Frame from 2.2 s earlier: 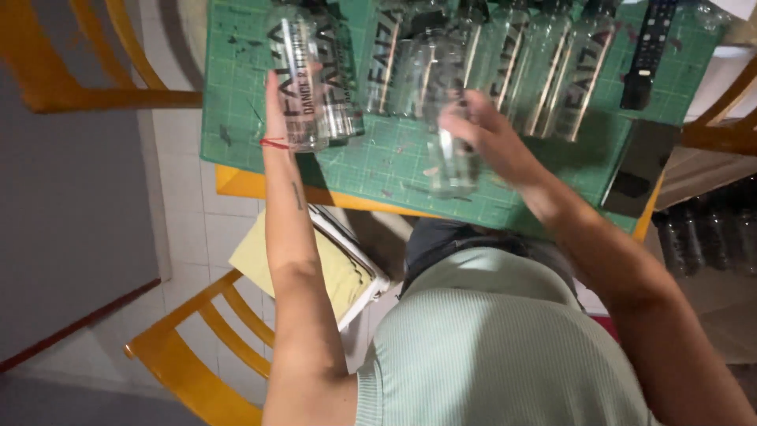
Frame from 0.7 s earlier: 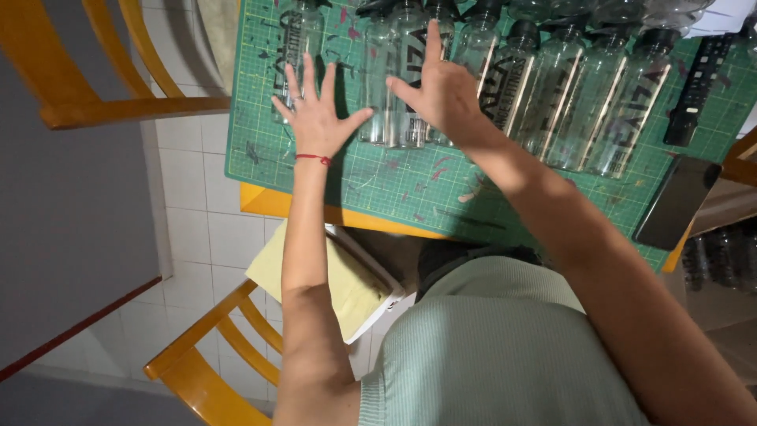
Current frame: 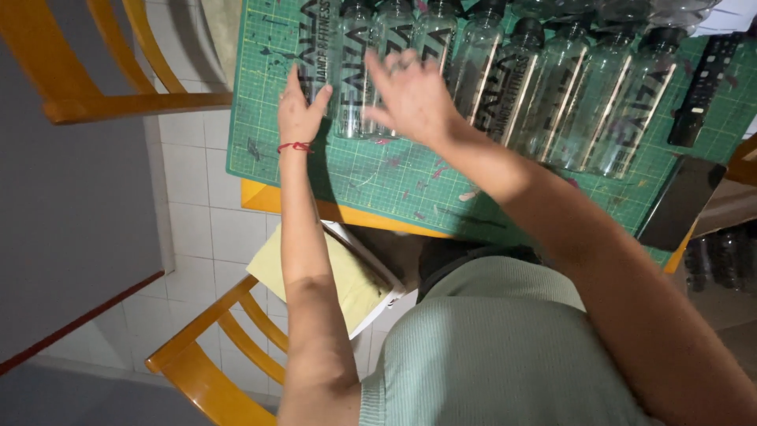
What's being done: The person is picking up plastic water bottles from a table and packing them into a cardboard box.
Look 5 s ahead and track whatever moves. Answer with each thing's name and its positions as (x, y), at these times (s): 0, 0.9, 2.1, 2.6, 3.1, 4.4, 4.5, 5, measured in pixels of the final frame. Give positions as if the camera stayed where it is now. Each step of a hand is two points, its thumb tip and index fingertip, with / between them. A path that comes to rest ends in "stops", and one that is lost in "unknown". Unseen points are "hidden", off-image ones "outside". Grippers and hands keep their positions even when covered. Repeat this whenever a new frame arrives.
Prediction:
clear printed bottle with black cap: (312, 53) (300, 39) hidden hidden hidden hidden hidden hidden
clear printed bottle with black cap: hidden hidden hidden hidden hidden (689, 297) (712, 293) outside
clear printed bottle with black cap: hidden hidden hidden hidden hidden (608, 199) (630, 214) outside
left hand: (329, 87)/(294, 64) (298, 80)/(267, 65) (719, 301)/(718, 286) (700, 294)/(696, 280) (716, 288)/(715, 273) (703, 324)/(669, 273) (720, 323)/(702, 273) outside
right hand: (360, 117)/(379, 49) (343, 140)/(323, 119) (668, 268)/(667, 263) unknown

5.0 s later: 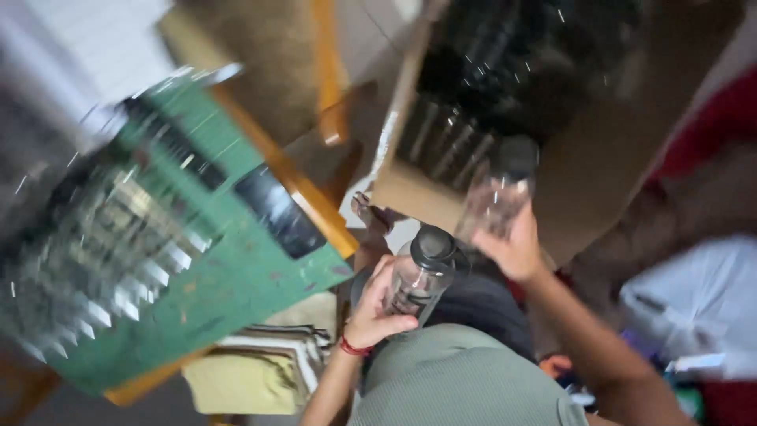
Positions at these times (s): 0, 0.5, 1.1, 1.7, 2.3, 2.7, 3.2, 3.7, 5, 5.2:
clear printed bottle with black cap: (419, 282) (233, 398) outside outside outside (1, 346) stops
clear printed bottle with black cap: (497, 195) (259, 362) (95, 385) (69, 355) (57, 323) (83, 293) (91, 282) hidden hidden hidden
left hand: (420, 323)/(408, 259) (267, 376)/(259, 323) (25, 375)/(28, 365) (16, 318)/(36, 302) (15, 326)/(38, 310) (25, 342)/(36, 329) (33, 353)/(46, 341) outside (447, 171)/(447, 157) (455, 158)/(452, 141)
right hand: (475, 233)/(500, 191) (331, 330)/(309, 270) (188, 333)/(186, 303) (152, 325)/(166, 290) (132, 291)/(162, 246) (155, 243)/(167, 225) (152, 225)/(142, 193) (239, 237)/(245, 204) unknown

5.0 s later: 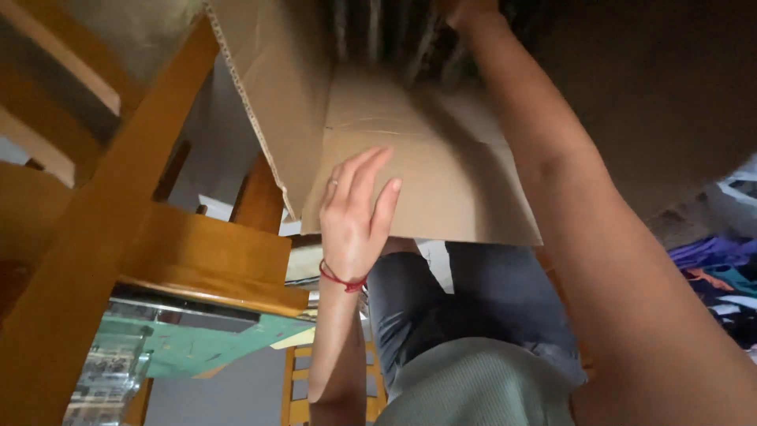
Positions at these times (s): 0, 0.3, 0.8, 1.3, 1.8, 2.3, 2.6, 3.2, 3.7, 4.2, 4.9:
clear printed bottle with black cap: hidden hidden hidden (357, 51) (370, 79) (371, 90) (367, 135) (429, 272) outside outside outside
clear printed bottle with black cap: hidden hidden hidden hidden (433, 61) (441, 71) (435, 101) (492, 331) outside outside outside
clear printed bottle with black cap: hidden hidden hidden hidden hidden hidden hidden (539, 13) (586, 73) outside outside
left hand: (396, 180)/(390, 151) (408, 134)/(396, 98) (419, 79)/(361, 13) (388, 53)/(318, 13) (360, 52)/(375, 43) (336, 80)/(410, 61) (332, 142)/(402, 103) (390, 319)/(434, 257) outside outside outside/(18, 392)

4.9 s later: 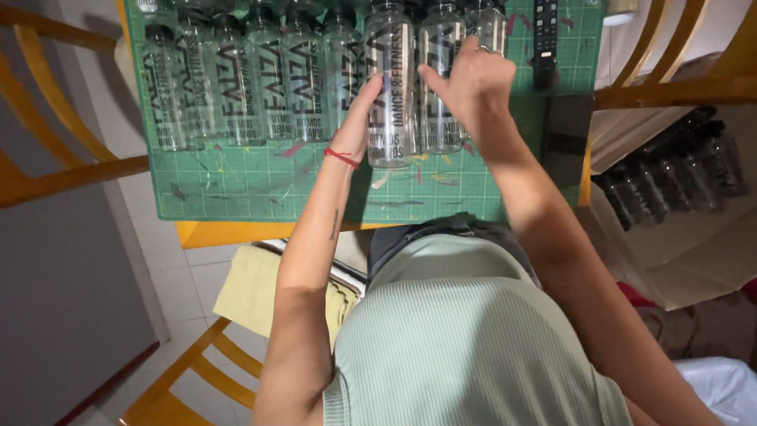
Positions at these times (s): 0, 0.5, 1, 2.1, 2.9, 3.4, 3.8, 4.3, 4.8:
clear printed bottle with black cap: (389, 83) (389, 81) (368, 88) (350, 77) hidden hidden hidden hidden hidden
clear printed bottle with black cap: (485, 59) (475, 71) (484, 85) (487, 70) stops
left hand: (378, 79)/(382, 68) (377, 69)/(376, 64) (354, 69)/(382, 64) (333, 72)/(311, 58) (671, 207)/(644, 193) (679, 186)/(674, 181) (666, 175)/(659, 172) (658, 166)/(625, 141) (655, 164)/(615, 150)
right hand: (420, 68)/(476, 44) (442, 58)/(468, 48) (476, 85)/(506, 50) (505, 103)/(530, 75) (650, 227)/(647, 220) unknown

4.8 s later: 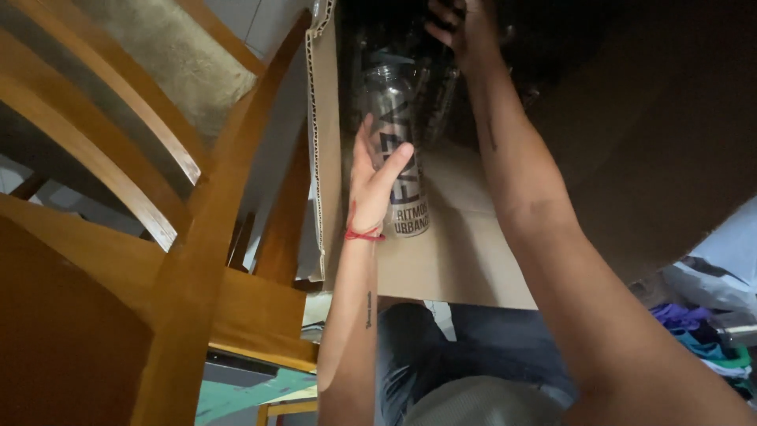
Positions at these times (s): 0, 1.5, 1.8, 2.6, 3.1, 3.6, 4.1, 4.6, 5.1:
clear printed bottle with black cap: (45, 397) (45, 397) (45, 397) (45, 397) (45, 397) (45, 397) (45, 397) (37, 407) (49, 382)
clear printed bottle with black cap: (399, 148) (413, 297) (420, 377) outside outside outside outside outside outside
clear printed bottle with black cap: hidden (416, 189) (421, 270) outside outside outside outside stops
left hand: (406, 148)/(367, 116) (394, 345)/(401, 256) outside/(409, 324) outside outside outside outside outside (50, 411)/(38, 408)

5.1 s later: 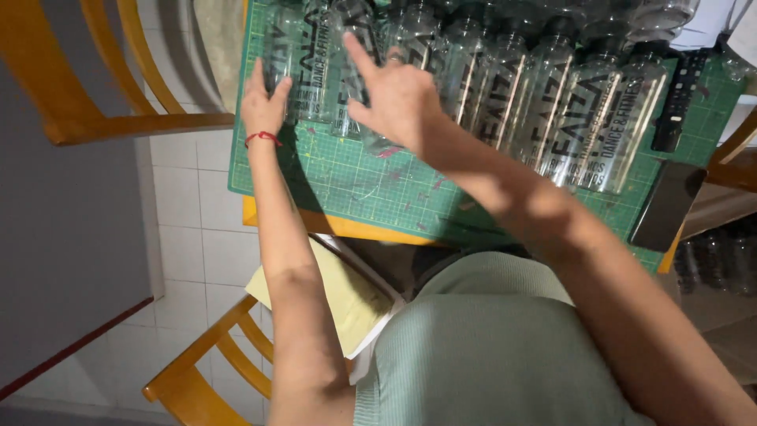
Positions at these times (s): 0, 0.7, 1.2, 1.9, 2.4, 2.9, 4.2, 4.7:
clear printed bottle with black cap: (278, 62) (274, 60) (270, 51) (266, 55) (266, 71) (266, 71) hidden hidden
black remote control: (679, 99) (679, 99) (679, 99) (667, 118) (480, 151) (245, 127) (281, 109) hidden
left hand: (286, 77)/(254, 57) (279, 76)/(249, 65) (266, 63)/(243, 60) (253, 66)/(233, 65) (226, 83)/(226, 67) (254, 130)/(259, 124) (220, 71)/(200, 53) (754, 299)/(722, 274)
right hand: (341, 102)/(349, 39) (340, 167)/(335, 119) (635, 113)/(642, 103) (655, 150)/(680, 144) (507, 215)/(527, 164) (367, 234)/(353, 194) (613, 258)/(615, 235) (696, 306)/(694, 289)

